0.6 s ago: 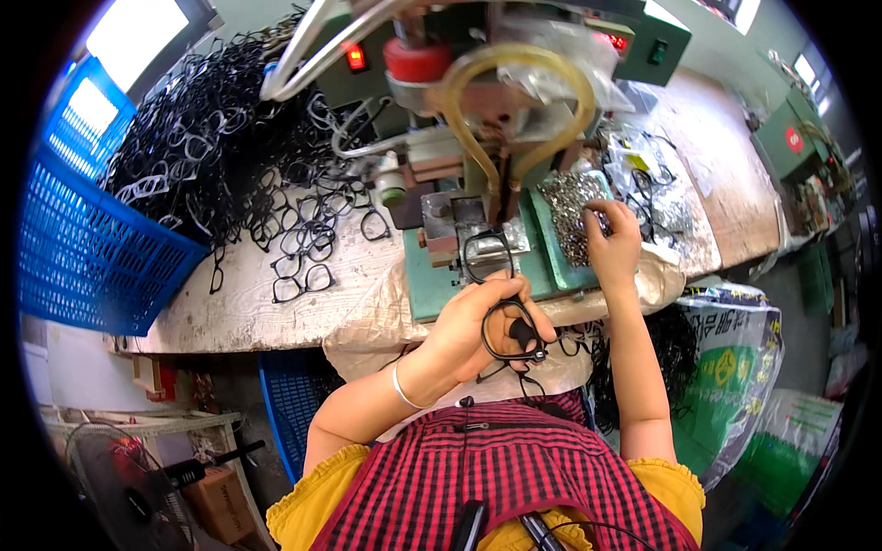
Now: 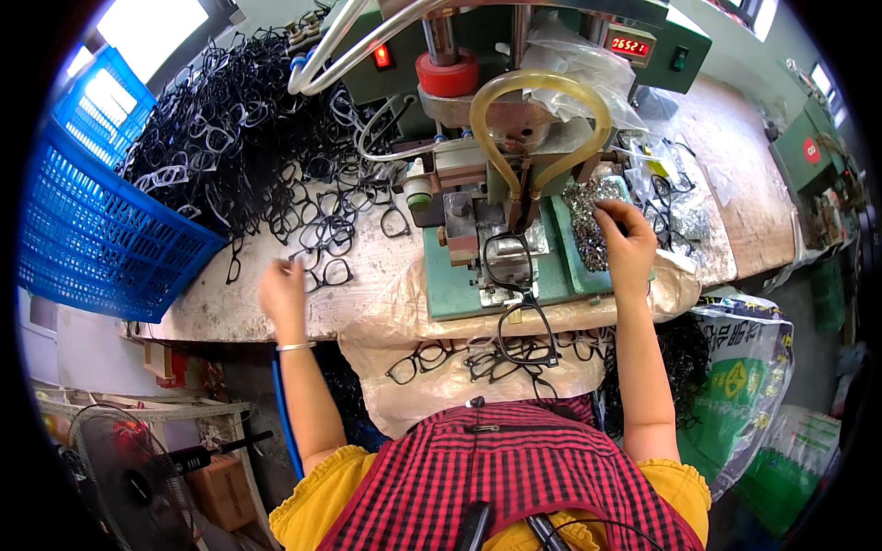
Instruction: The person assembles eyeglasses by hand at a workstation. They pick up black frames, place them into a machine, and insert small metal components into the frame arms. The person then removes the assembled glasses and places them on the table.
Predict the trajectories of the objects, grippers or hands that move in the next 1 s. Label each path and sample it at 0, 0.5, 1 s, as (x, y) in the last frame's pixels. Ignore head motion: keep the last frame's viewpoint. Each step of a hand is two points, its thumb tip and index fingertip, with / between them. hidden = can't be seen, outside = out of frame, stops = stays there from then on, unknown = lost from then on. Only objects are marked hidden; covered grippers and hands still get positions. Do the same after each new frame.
black eyeglass frame: (321, 275) (324, 274) (387, 244)
small metal hinge: hidden (632, 263) (535, 220)
left hand: (300, 261)/(294, 267) (312, 264)/(315, 266) (351, 240)/(356, 234)
right hand: (605, 218)/(606, 210) (632, 268)/(636, 258) (535, 226)/(552, 194)

